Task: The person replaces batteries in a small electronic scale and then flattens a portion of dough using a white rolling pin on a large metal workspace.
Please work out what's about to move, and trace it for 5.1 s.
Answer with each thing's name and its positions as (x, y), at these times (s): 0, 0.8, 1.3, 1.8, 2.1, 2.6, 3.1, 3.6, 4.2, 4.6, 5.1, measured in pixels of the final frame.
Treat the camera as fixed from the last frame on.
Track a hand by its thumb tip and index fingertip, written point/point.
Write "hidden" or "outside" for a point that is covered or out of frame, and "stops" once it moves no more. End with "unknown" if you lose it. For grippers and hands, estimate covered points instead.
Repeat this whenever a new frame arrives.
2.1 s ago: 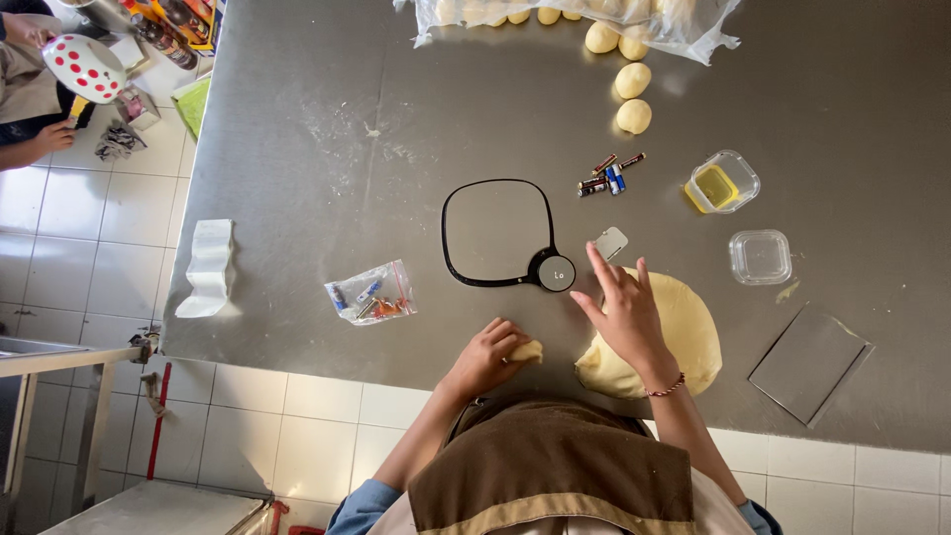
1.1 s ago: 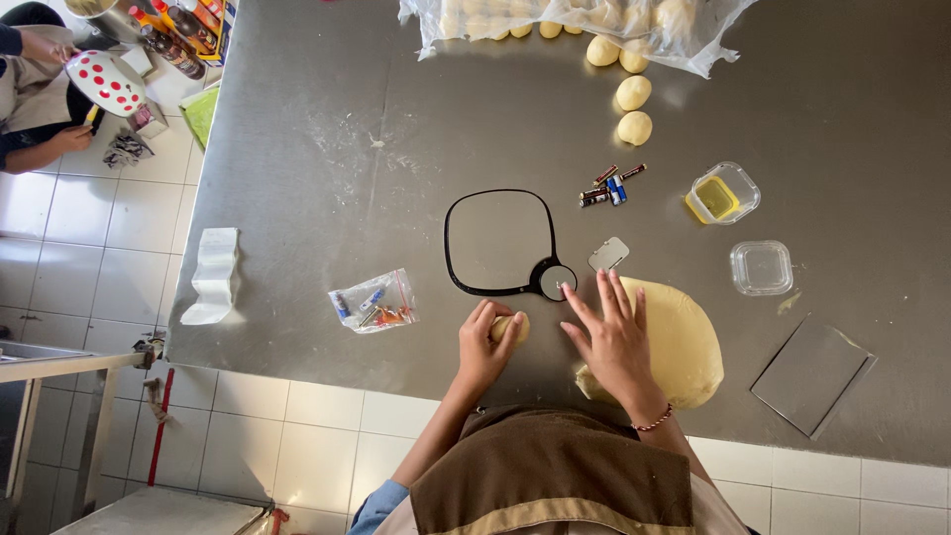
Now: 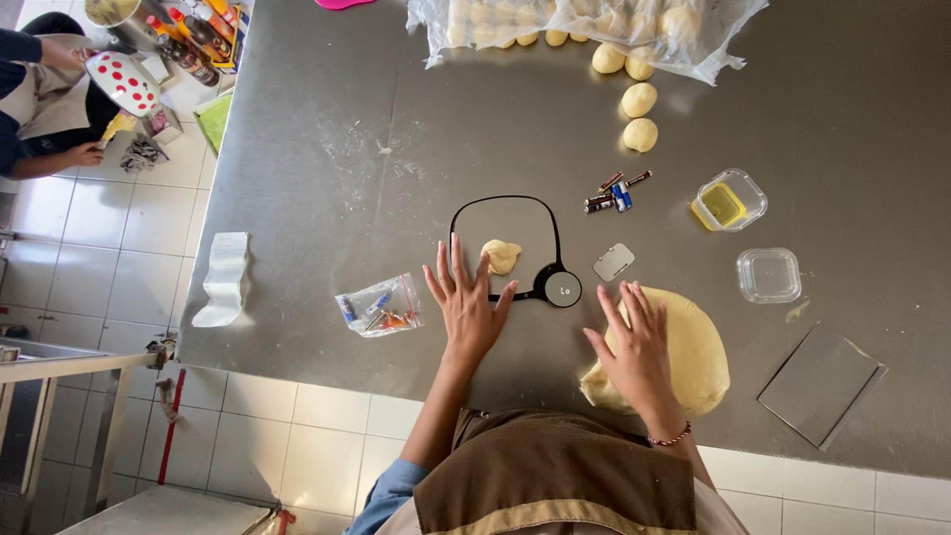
large dough lump: (670, 351) (653, 356) (675, 356) (679, 369) (681, 374) (750, 358) (691, 362) (711, 342) (702, 353) (694, 356) (706, 366)
left hand: (514, 283)/(485, 254) (520, 312)/(483, 283) (677, 368)/(651, 305) (658, 352)/(635, 296) (661, 357)/(638, 302) (704, 347)/(698, 274) (651, 364)/(628, 307) (689, 335)/(670, 285) (668, 322)/(669, 286) (651, 332)/(635, 285) (679, 315)/(704, 285)
right hand: (583, 332)/(598, 287) (667, 321)/(693, 284) (658, 352)/(668, 299) (709, 356)/(700, 308) (714, 366)/(715, 318) (834, 337)/(777, 290) (760, 340)/(734, 312) (755, 329)/(724, 300) (754, 346)/(721, 311) (757, 344)/(749, 302) (791, 325)/(733, 299)

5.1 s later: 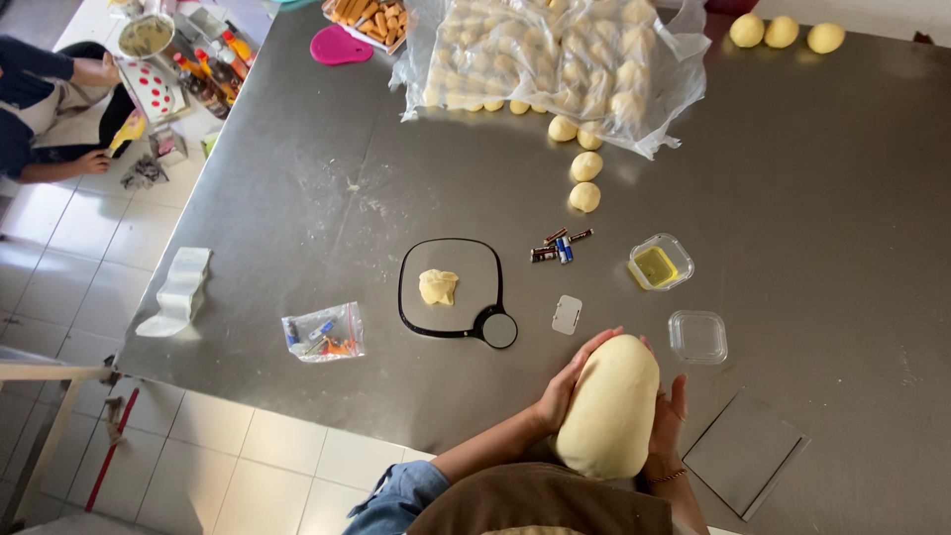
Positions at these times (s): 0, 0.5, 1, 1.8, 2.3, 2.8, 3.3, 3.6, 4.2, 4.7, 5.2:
small dough piece: (437, 287) (437, 287) (437, 287) (494, 398) (513, 402) (517, 356) (429, 167) (457, 218) (618, 316) (622, 318) (626, 320)
large dough lump: (611, 407) (611, 404) (609, 415) (610, 416) (560, 408) (588, 388) (551, 177) (541, 228) (612, 420) (588, 436) (588, 436)
left hand: (584, 353)/(614, 330) (590, 400)/(582, 345) (487, 319)/(464, 275) (519, 413)/(515, 400) (527, 393)/(546, 360) (518, 375)/(541, 352) (441, 138)/(439, 151) (463, 205)/(462, 194) (623, 326)/(635, 300) (434, 294)/(430, 280) (297, 349)/(292, 342)
right hand: (691, 376)/(640, 347) (644, 374)/(629, 340) (655, 378)/(664, 362) (673, 412)/(676, 392) (556, 402)/(566, 372) (584, 377)/(597, 351) (580, 255)/(587, 235) (593, 289)/(597, 271) (621, 410)/(626, 387) (571, 292)/(597, 263) (520, 242)/(539, 239)

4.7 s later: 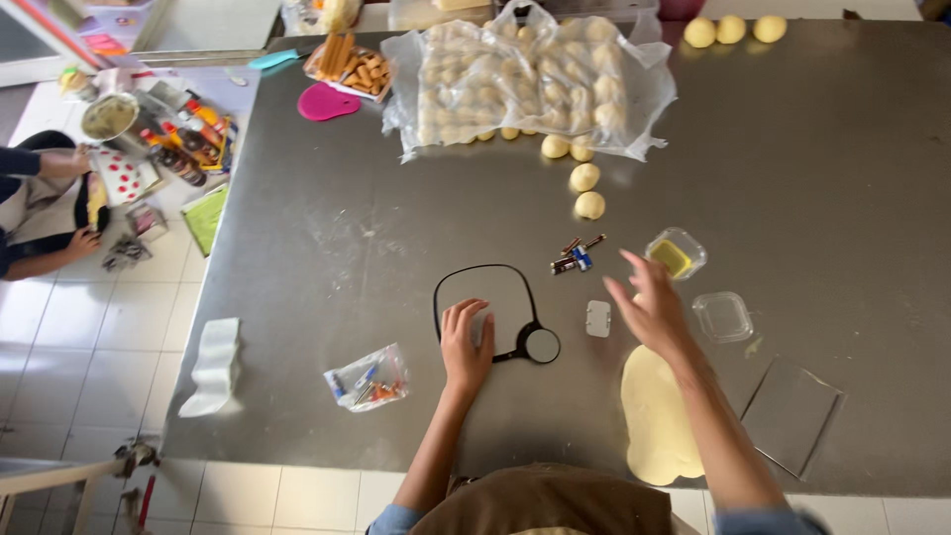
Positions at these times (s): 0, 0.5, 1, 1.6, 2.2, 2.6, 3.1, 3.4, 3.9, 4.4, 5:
bunch of batteries: (572, 257) (567, 254) (563, 250) (419, 339) (410, 365) hidden hidden hidden hidden hidden hidden
single dark battery: (596, 241) (596, 241) (596, 241) (596, 241) (596, 241) (553, 259) (489, 286) hidden hidden hidden hidden
small clear plastic bag: (367, 379) (370, 373) (373, 371) (415, 357) (422, 357) (408, 367) (423, 362) (426, 366) (403, 360) (526, 423) (701, 392)
left hand: (488, 315)/(483, 302) (361, 398)/(355, 391) (418, 397)/(380, 345) (429, 366)/(391, 342) (433, 360)/(403, 341) (414, 362)/(387, 355) (431, 366)/(396, 350) (434, 369)/(399, 353) (392, 364)/(391, 354) (522, 428)/(532, 442) (775, 442)/(778, 456)
right hand: (611, 288)/(626, 257) (540, 254)/(557, 248) (552, 227)/(553, 246) (438, 286)/(422, 327) (413, 320)/(388, 341) (563, 260)/(581, 246) (497, 291)/(494, 288) (416, 363)/(407, 357) (495, 352)/(493, 337) (555, 465)/(556, 438) outside

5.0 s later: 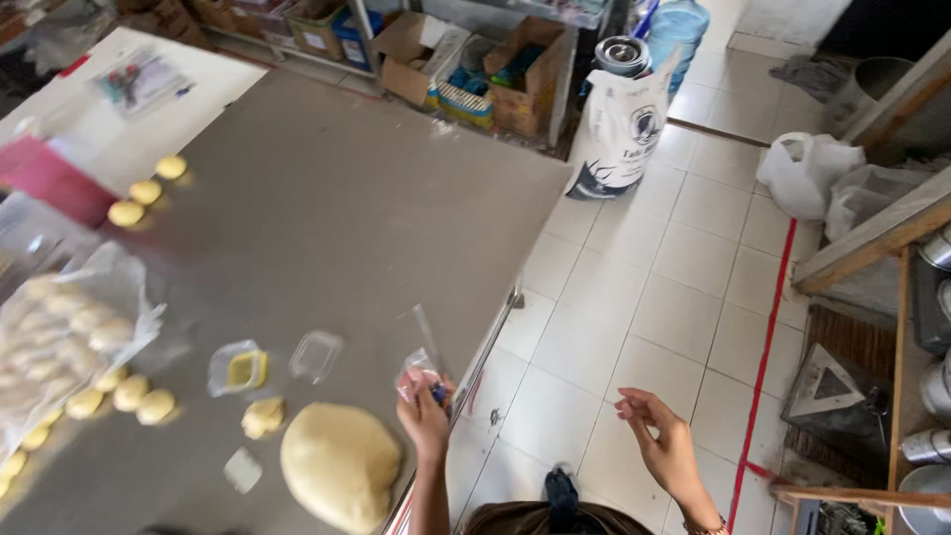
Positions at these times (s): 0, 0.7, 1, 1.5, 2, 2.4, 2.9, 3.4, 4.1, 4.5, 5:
small clear plastic bag: (422, 376) (594, 155) (660, 53) outside (474, 14) (357, 23) (292, 53) hidden hidden hidden hidden
left hand: (422, 376)/(433, 380) (590, 153)/(604, 159) (664, 48)/(668, 44) outside outside (377, 1)/(366, 12) (372, 36)/(369, 47) (441, 25)/(442, 32) (580, 63)/(585, 69) (636, 83)/(639, 88) (758, 167)/(755, 169)
right hand: (625, 410)/(622, 392) (689, 179)/(672, 168) (698, 87)/(688, 69) (604, 25)/(590, 34) (470, 11)/(467, 31) (351, 16)/(351, 34) (298, 60)/(285, 58) unknown

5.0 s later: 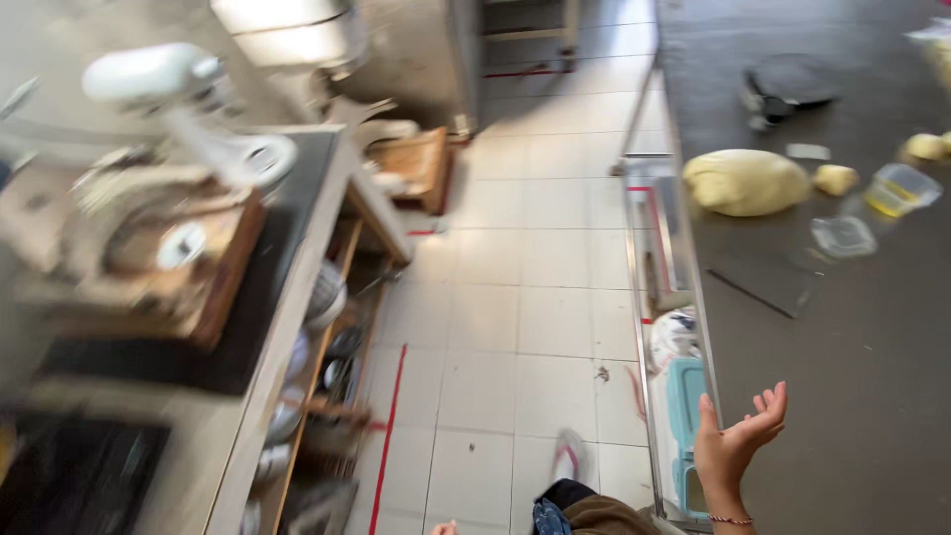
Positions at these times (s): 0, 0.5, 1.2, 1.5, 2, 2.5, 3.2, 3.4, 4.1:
left hand: (459, 476)/(460, 487) (479, 221)/(474, 228) (605, 14)/(607, 16) outside outside outside outside outside outside
right hand: (704, 398)/(781, 383) (638, 148)/(695, 132) (688, 7)/(726, 3) outside outside outside outside outside outside

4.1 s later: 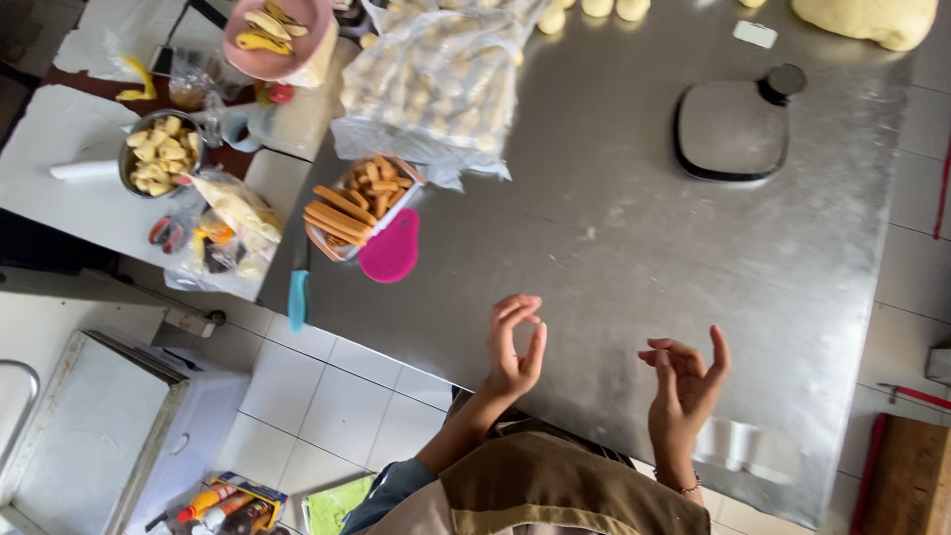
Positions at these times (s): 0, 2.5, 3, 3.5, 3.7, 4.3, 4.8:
white rolling pin: (86, 169) hidden outside outside outside outside outside
white wavy plastic tray: (746, 449) (746, 449) (746, 449) outside (764, 190) (620, 141) outside
right hand: (659, 354)/(707, 323) (687, 226)/(736, 210) outside outside outside outside outside

